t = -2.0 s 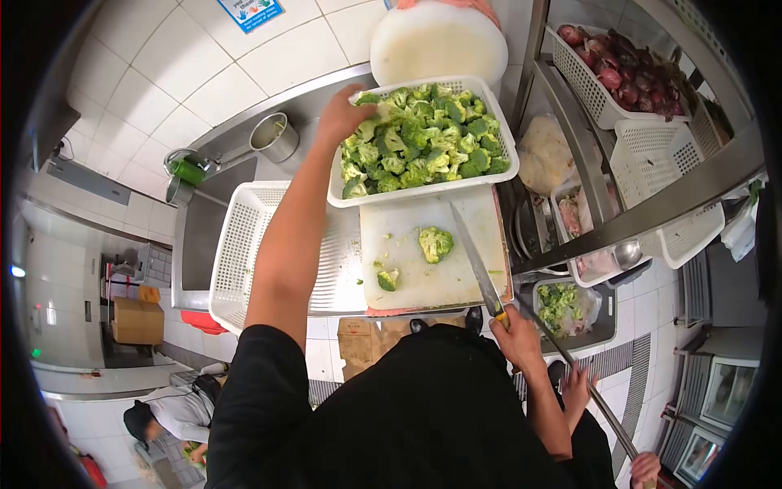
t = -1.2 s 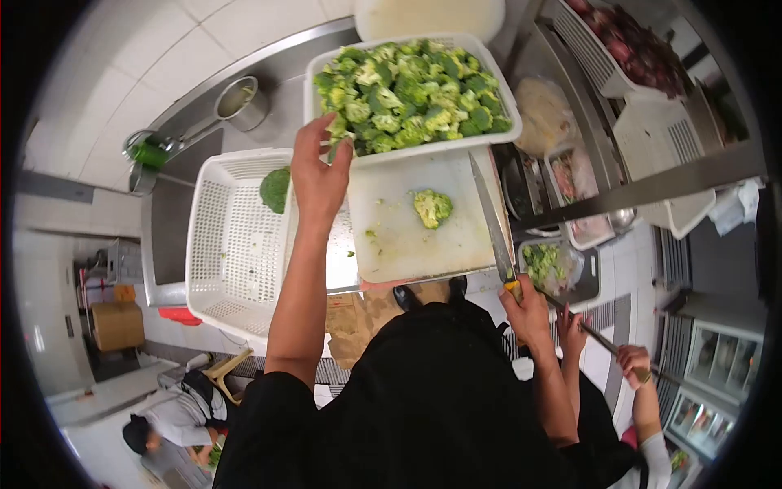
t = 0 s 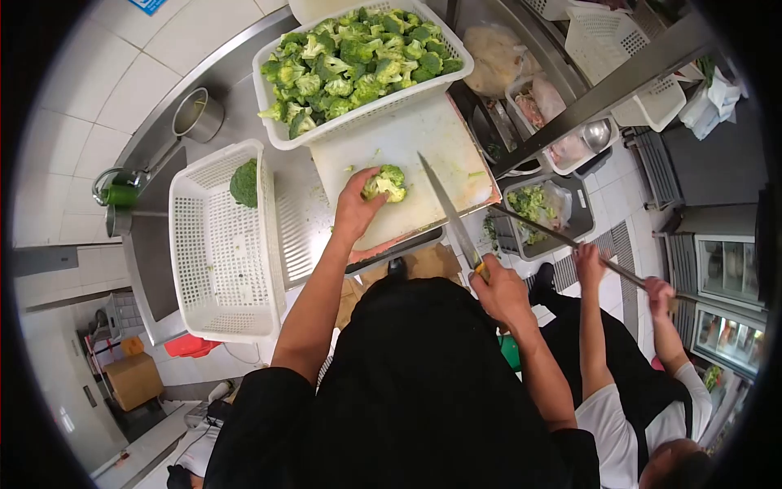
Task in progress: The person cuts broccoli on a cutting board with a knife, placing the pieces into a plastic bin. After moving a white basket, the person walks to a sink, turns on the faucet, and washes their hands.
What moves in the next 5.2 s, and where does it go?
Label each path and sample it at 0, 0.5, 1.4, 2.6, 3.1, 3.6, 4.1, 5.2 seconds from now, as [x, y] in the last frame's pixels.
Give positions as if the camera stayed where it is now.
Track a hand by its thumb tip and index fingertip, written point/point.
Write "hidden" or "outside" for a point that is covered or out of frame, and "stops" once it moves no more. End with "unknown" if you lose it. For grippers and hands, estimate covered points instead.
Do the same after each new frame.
knife with yellow handle: [456, 222] [434, 232] [405, 232] [429, 235] [425, 223] [421, 236] [432, 213] [470, 261]
broccoli chunk: [385, 185] [387, 171] [381, 170] [394, 172] [392, 164] [373, 172] [377, 170] [431, 70]
left hand: [386, 195]/[377, 168] [387, 183]/[384, 157] [352, 182]/[365, 169] [383, 171]/[384, 160] [377, 164]/[380, 154] [370, 183]/[367, 154] [362, 186]/[368, 166] [437, 85]/[434, 50]
right hand: [474, 274]/[485, 265] [447, 288]/[461, 282] [429, 282]/[445, 276] [449, 292]/[463, 284] [449, 272]/[463, 265] [449, 291]/[463, 280] [452, 258]/[462, 252] [471, 315]/[484, 309]

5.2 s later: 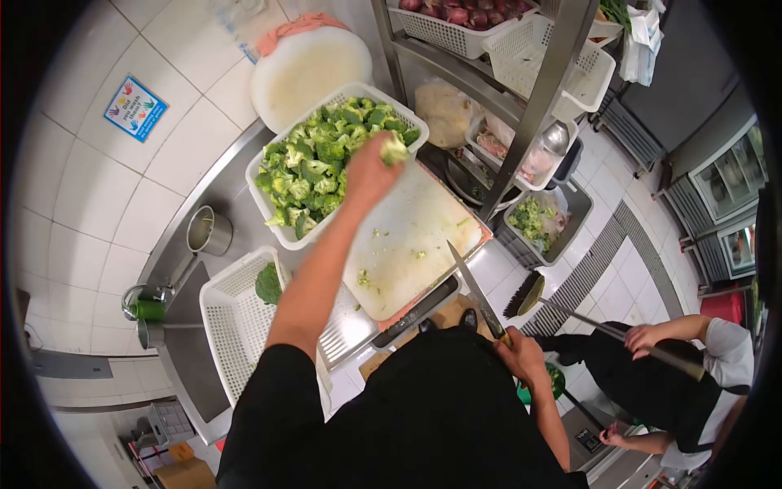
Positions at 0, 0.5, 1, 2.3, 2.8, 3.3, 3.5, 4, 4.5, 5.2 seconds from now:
knife with yellow handle: [480, 297] [478, 296] [382, 294] [474, 240] [474, 253] [457, 249] [447, 241] [418, 236] [448, 241] [422, 252]
broccoli head: [269, 284] [269, 284] [269, 284] [404, 245] [403, 244] [401, 240] [392, 232] [391, 236] [376, 252] [383, 254]
left hand: [401, 161]/[389, 132] [303, 117]/[296, 116] [198, 184]/[203, 176] [415, 251]/[377, 246] [411, 246]/[378, 239] [405, 238]/[377, 238] [398, 232]/[370, 233] [396, 231]/[363, 228] [389, 266]/[364, 246] [397, 262]/[373, 252]
right hand: [495, 342]/[506, 334] [490, 345]/[501, 337] [404, 320]/[410, 311] [520, 263]/[520, 253] [522, 269]/[524, 261] [503, 272]/[510, 264] [480, 261]/[486, 253] [450, 254]/[454, 246] [489, 264]/[491, 252] [468, 269]/[475, 260]

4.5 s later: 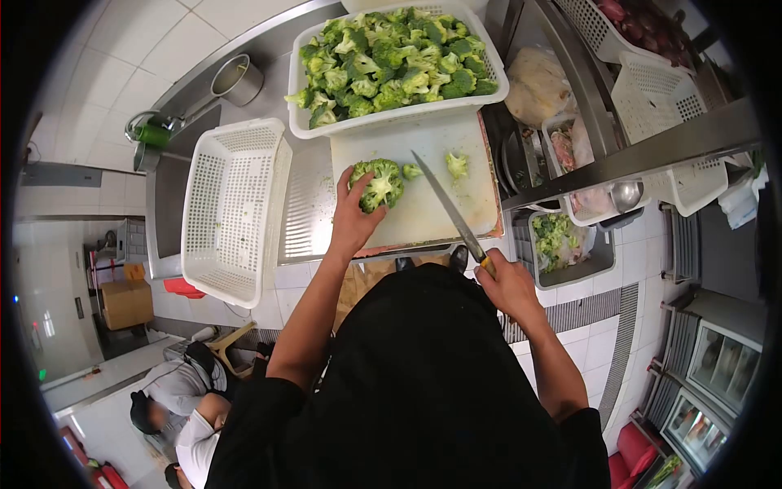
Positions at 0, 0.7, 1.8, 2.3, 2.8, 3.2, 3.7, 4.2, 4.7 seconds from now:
knife with yellow handle: [456, 216] [421, 213] [414, 207] [416, 228] [405, 215] [383, 196] [431, 243] [417, 232] [421, 237]
broccoli head: [378, 183] [384, 189] [366, 199] [371, 193] [372, 193] [361, 201] [364, 197] [366, 198] [360, 200]
left hand: [382, 204]/[369, 170] [393, 205]/[376, 180] [366, 215]/[348, 185] [371, 204]/[357, 181] [371, 204]/[358, 182] [365, 210]/[354, 184] [358, 206]/[357, 183] [355, 210]/[364, 184] [358, 216]/[356, 193]
right hand: [479, 267]/[489, 255] [453, 262]/[467, 255] [451, 253]/[463, 242] [452, 276]/[468, 268] [437, 260]/[452, 254] [408, 227]/[419, 222] [473, 286]/[486, 279] [454, 263]/[463, 255] [453, 273]/[465, 262]

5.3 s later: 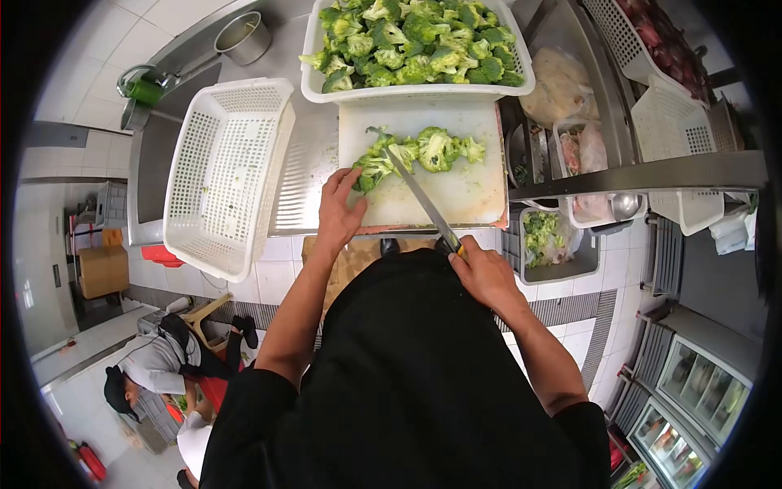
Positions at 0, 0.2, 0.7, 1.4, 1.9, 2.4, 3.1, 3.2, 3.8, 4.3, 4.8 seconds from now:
knife with yellow handle: [429, 207] [426, 212] [422, 198] [426, 221] [422, 217] [438, 218] [441, 220] [442, 220] [439, 228] [440, 244] [445, 242]
broccoli head: [371, 167] [370, 168] [373, 146] [374, 174] [375, 176] [370, 183] [376, 178] [379, 175] [383, 200] stops
left hand: [363, 197]/[356, 165] [369, 188]/[362, 161] [340, 211]/[345, 191] [367, 182]/[365, 160] [365, 187]/[369, 161] [351, 196]/[377, 161] [381, 194]/[379, 179] [386, 196]/[386, 189] [388, 224]/[387, 219] [384, 228]/[384, 223] [384, 229]/[381, 224]
right hand: [456, 253]/[466, 244] [459, 258]/[469, 249] [451, 238]/[463, 232] [469, 269]/[480, 261] [452, 254]/[461, 244] [489, 262]/[499, 254] [475, 271]/[487, 261] [478, 271]/[489, 261] [473, 276]/[486, 270] [489, 286]/[498, 278] [494, 282]/[504, 274]

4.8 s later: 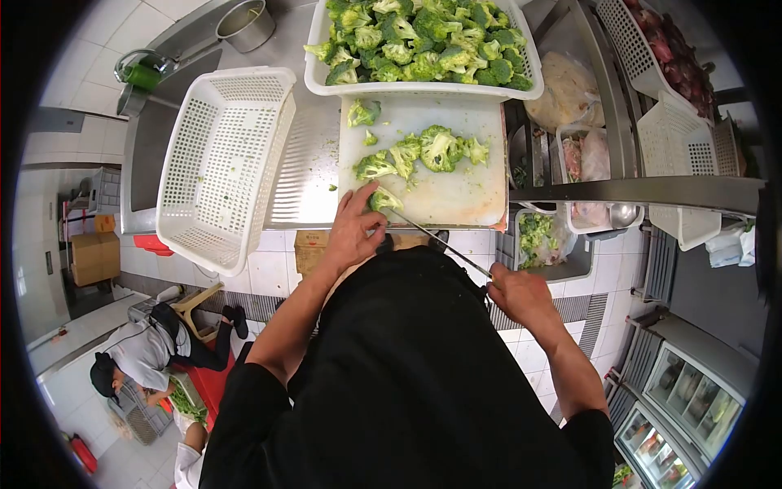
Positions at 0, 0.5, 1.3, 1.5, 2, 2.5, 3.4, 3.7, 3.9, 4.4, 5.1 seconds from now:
knife with yellow handle: [445, 243] [464, 234] [425, 211] [423, 209] [432, 219] [465, 196] [438, 213] [433, 217] [460, 205] [477, 208] [468, 226]
broccoli head: [384, 199] [379, 181] [385, 181] [385, 178] [369, 176] [358, 24] hidden hidden hidden hidden hidden
left hand: [383, 227]/[381, 222] [367, 212]/[362, 198] [390, 193]/[379, 163] [387, 194]/[379, 166] [369, 188]/[359, 166] [372, 28]/[366, 20] [348, 152]/[345, 128] [360, 166]/[363, 145] [355, 164]/[353, 153] [541, 276]/[561, 263] [379, 145]/[381, 139]
right hand: [492, 285]/[502, 278] [509, 280]/[522, 277] [455, 258]/[468, 250] [453, 253]/[465, 247] [462, 272]/[471, 262] [476, 259]/[484, 247] [465, 271]/[476, 261] [467, 270]/[477, 258] [481, 269]/[490, 264] [486, 279]/[494, 269] [490, 280]/[497, 276]

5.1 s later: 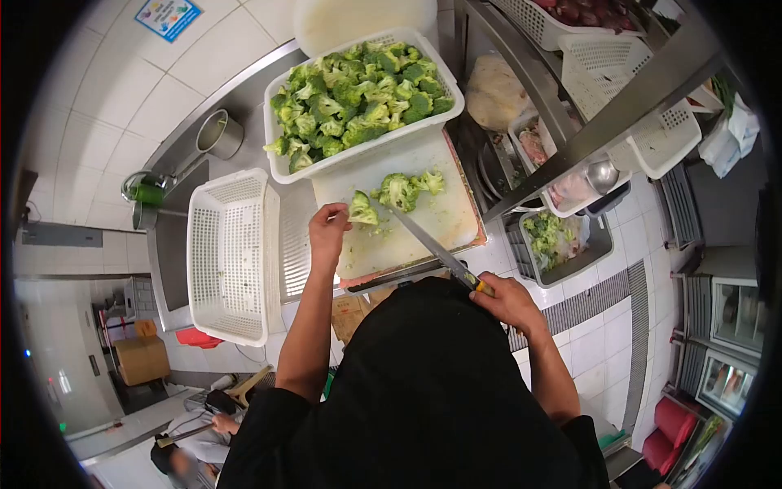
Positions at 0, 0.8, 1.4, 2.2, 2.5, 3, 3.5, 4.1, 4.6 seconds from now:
knife with yellow handle: [439, 251] [405, 250] [407, 250] [393, 252] [409, 254] [427, 239] [400, 246] [408, 230] [477, 238]
broccoli wedge: [363, 210] [345, 222] [347, 221] [342, 229] [350, 222] [345, 214] [350, 226] [332, 224] [325, 67]
left hand: [345, 209]/[346, 203] [343, 230]/[331, 214] [325, 221]/[317, 201] [330, 242]/[329, 224] [342, 234]/[344, 211] [342, 219]/[332, 209] [351, 232]/[341, 223] [333, 231]/[324, 223] [335, 62]/[326, 52]
right hand: [473, 292]/[483, 286] [447, 284]/[458, 273] [451, 283]/[464, 274] [440, 276]/[446, 263] [459, 284]/[468, 273] [462, 294]/[473, 277] [440, 285]/[448, 271] [441, 279]/[449, 264] [479, 278]/[488, 267]

